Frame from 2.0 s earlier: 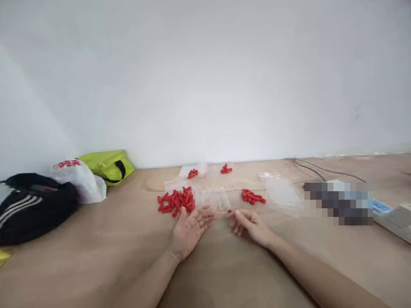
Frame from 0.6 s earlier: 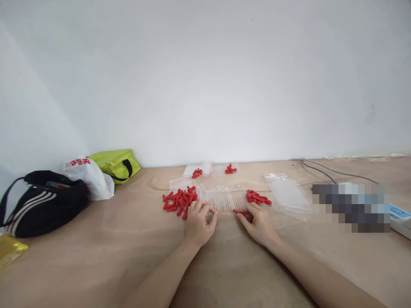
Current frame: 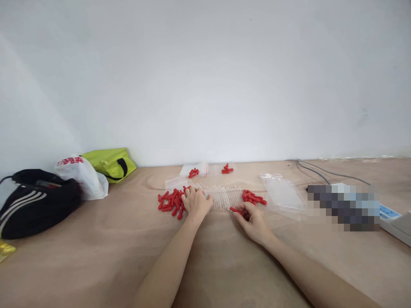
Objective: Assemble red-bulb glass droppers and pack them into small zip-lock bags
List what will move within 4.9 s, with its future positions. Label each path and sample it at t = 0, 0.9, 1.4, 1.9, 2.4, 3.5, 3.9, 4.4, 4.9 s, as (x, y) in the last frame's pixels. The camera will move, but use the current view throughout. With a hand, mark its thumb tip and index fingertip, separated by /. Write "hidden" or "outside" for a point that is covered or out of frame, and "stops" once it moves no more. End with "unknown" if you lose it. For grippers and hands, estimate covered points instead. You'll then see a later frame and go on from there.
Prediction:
red rubber dropper bulb: (236, 210) (236, 210) (229, 219) (229, 221) (229, 223) (232, 222) (232, 226) (232, 223) (260, 179)
clear glass dropper tube: hidden (213, 219) (216, 220) (217, 221) (218, 223) (219, 222) (219, 226) (219, 222) (250, 196)
left hand: (208, 195)/(204, 195) (212, 220)/(215, 222) (215, 224)/(221, 221) (214, 224)/(221, 220) (214, 224)/(223, 222) (214, 223)/(216, 224) (214, 225)/(216, 230) (216, 223)/(218, 224) (206, 215)/(203, 205)
right hand: (235, 213)/(234, 212) (235, 213)/(232, 213) (230, 222)/(221, 219) (227, 226)/(220, 221) (226, 225)/(222, 228) (227, 225)/(227, 227) (226, 229)/(226, 231) (227, 227)/(223, 225) (257, 181)/(253, 182)

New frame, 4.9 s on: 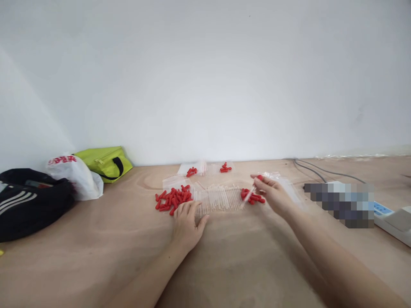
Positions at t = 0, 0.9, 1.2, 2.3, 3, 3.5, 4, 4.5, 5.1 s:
red rubber dropper bulb: (259, 178) (253, 187) stops
clear glass dropper tube: (249, 195) hidden hidden (262, 198) stops
red rubber dropper bulb: hidden (259, 195) (257, 198) (227, 209) (226, 216) (226, 218) (226, 220) (227, 221) (228, 209)
clear glass dropper tube: hidden hidden hidden (211, 207) (213, 215) (215, 218) (215, 220) (216, 221) (215, 216)
left hand: (205, 215)/(201, 204) (206, 200)/(202, 200) (213, 195)/(207, 196) (204, 212)/(210, 210) (205, 217)/(214, 216) (205, 219)/(216, 218) (205, 222)/(218, 221) (209, 223)/(219, 222) (213, 218)/(220, 215)
right hand: (255, 179)/(251, 180) (256, 196)/(258, 198) (252, 198)/(254, 200) (229, 214)/(223, 212) (224, 220)/(218, 217) (224, 220)/(220, 222) (224, 221)/(220, 225) (223, 224)/(221, 225) (223, 215)/(222, 206)

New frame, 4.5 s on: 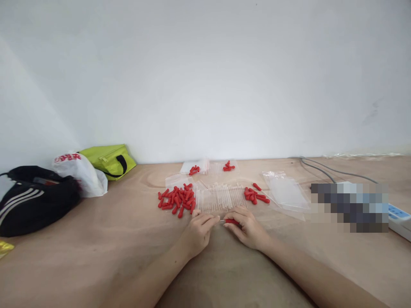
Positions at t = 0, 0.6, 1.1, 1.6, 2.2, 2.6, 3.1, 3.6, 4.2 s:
red rubber dropper bulb: (231, 222) (232, 210) (259, 179) (264, 190) stops
clear glass dropper tube: (219, 222) (218, 217) (269, 194) (273, 206) stops
red rubber dropper bulb: hidden hidden hidden hidden (263, 198) (266, 194) (228, 217) (229, 215) (229, 213)
clear glass dropper tube: hidden hidden hidden hidden hidden hidden hidden (205, 191) (216, 213)
left hand: (211, 223)/(222, 222) (216, 218)/(223, 215) (215, 218)/(217, 211) (215, 219)/(218, 217) (206, 210)/(208, 209) (202, 207)/(199, 202) (200, 197)/(197, 198) (202, 194)/(202, 197) (210, 214)/(216, 214)
right hand: (226, 224)/(224, 225) (226, 215)/(225, 205) (253, 186)/(252, 185) (263, 190)/(268, 195) (263, 203)/(266, 202) (265, 197)/(266, 200) (230, 217)/(232, 221) (229, 215)/(227, 217) (232, 216)/(222, 213)

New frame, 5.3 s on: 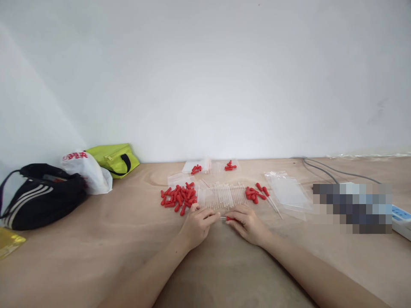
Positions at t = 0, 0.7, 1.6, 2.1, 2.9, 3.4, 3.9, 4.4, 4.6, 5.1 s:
red rubber dropper bulb: (229, 219) (230, 222) (261, 174) (260, 186) stops
clear glass dropper tube: (220, 217) (220, 222) (267, 191) (270, 201) stops
red rubber dropper bulb: hidden hidden hidden hidden (233, 202) (230, 205) (229, 212) (229, 213) (228, 215) (228, 219)
clear glass dropper tube: hidden hidden hidden hidden hidden (207, 195) (215, 212) (217, 214) (218, 216) (218, 218)
left hand: (212, 217)/(221, 219) (216, 220)/(223, 222) (212, 210)/(213, 206) (209, 210)/(207, 203) (205, 201)/(201, 198) (205, 197)/(203, 200) (211, 213)/(213, 214) (213, 214)/(218, 214) (214, 215)/(219, 217) (213, 217)/(219, 220)
right hand: (229, 221)/(225, 221) (227, 223)/(225, 226) (257, 180)/(253, 179) (260, 189)/(261, 187) (236, 201)/(234, 202) (232, 207)/(227, 202) (230, 214)/(225, 213) (229, 216)/(222, 213) (229, 217)/(220, 214) (228, 221)/(223, 222)

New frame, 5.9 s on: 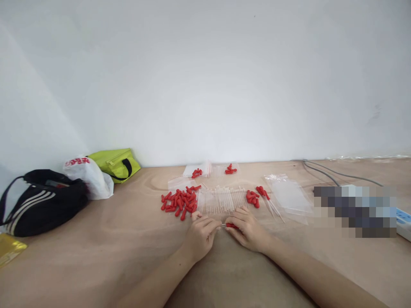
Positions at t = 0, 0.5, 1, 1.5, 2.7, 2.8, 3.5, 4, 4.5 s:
red rubber dropper bulb: (231, 226) (230, 226) (236, 194) (271, 190) hidden hidden (269, 193) stops
clear glass dropper tube: (220, 226) (219, 227) (226, 210) (281, 206) hidden hidden (279, 209) stops
red rubber dropper bulb: hidden hidden hidden hidden (252, 195) (252, 196) (240, 199) (228, 219) (227, 222)
clear glass dropper tube: hidden hidden hidden hidden hidden hidden (213, 208) (212, 219) (215, 222)
left hand: (218, 225)/(223, 228) (219, 225)/(223, 228) (223, 222)/(222, 213) (204, 209)/(204, 209) (201, 197)/(198, 196) (201, 196)/(198, 194) (208, 207)/(210, 211) (208, 218)/(213, 220) (210, 222)/(217, 222)
right hand: (228, 228)/(225, 229) (227, 227)/(224, 229) (232, 201)/(232, 202) (272, 193)/(273, 192) (253, 196)/(249, 196) (253, 196)/(249, 197) (243, 203)/(235, 197) (226, 222)/(224, 215) (225, 225)/(218, 223)

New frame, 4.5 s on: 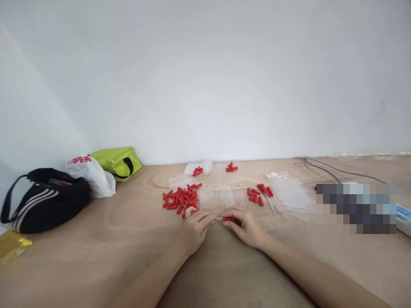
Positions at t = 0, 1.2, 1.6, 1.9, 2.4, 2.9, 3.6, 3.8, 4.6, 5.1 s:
red rubber dropper bulb: (228, 219) (228, 227) (234, 201) (274, 177) (271, 185) (268, 187) stops
clear glass dropper tube: (216, 219) (217, 227) (223, 214) (279, 198) (281, 202) stops
red rubber dropper bulb: hidden hidden hidden hidden hidden (259, 199) (249, 189) (238, 198) (231, 215) (231, 217)
clear glass dropper tube: hidden hidden hidden hidden hidden hidden (218, 190) (215, 207) (216, 216) (219, 218)
left hand: (211, 219)/(218, 219) (217, 225)/(224, 229) (217, 221)/(219, 209) (208, 211)/(207, 205) (212, 210)/(209, 206) (223, 194)/(217, 195) (217, 192)/(216, 196) (211, 209)/(211, 213) (211, 218)/(213, 220) (208, 219)/(217, 219)
right hand: (226, 222)/(219, 220) (224, 228)/(223, 230) (231, 204)/(230, 197) (268, 179)/(270, 176) (267, 187)/(269, 189) (260, 199)/(262, 201) (252, 192)/(252, 195) (238, 202)/(234, 199) (232, 218)/(223, 215) (230, 220)/(224, 219)

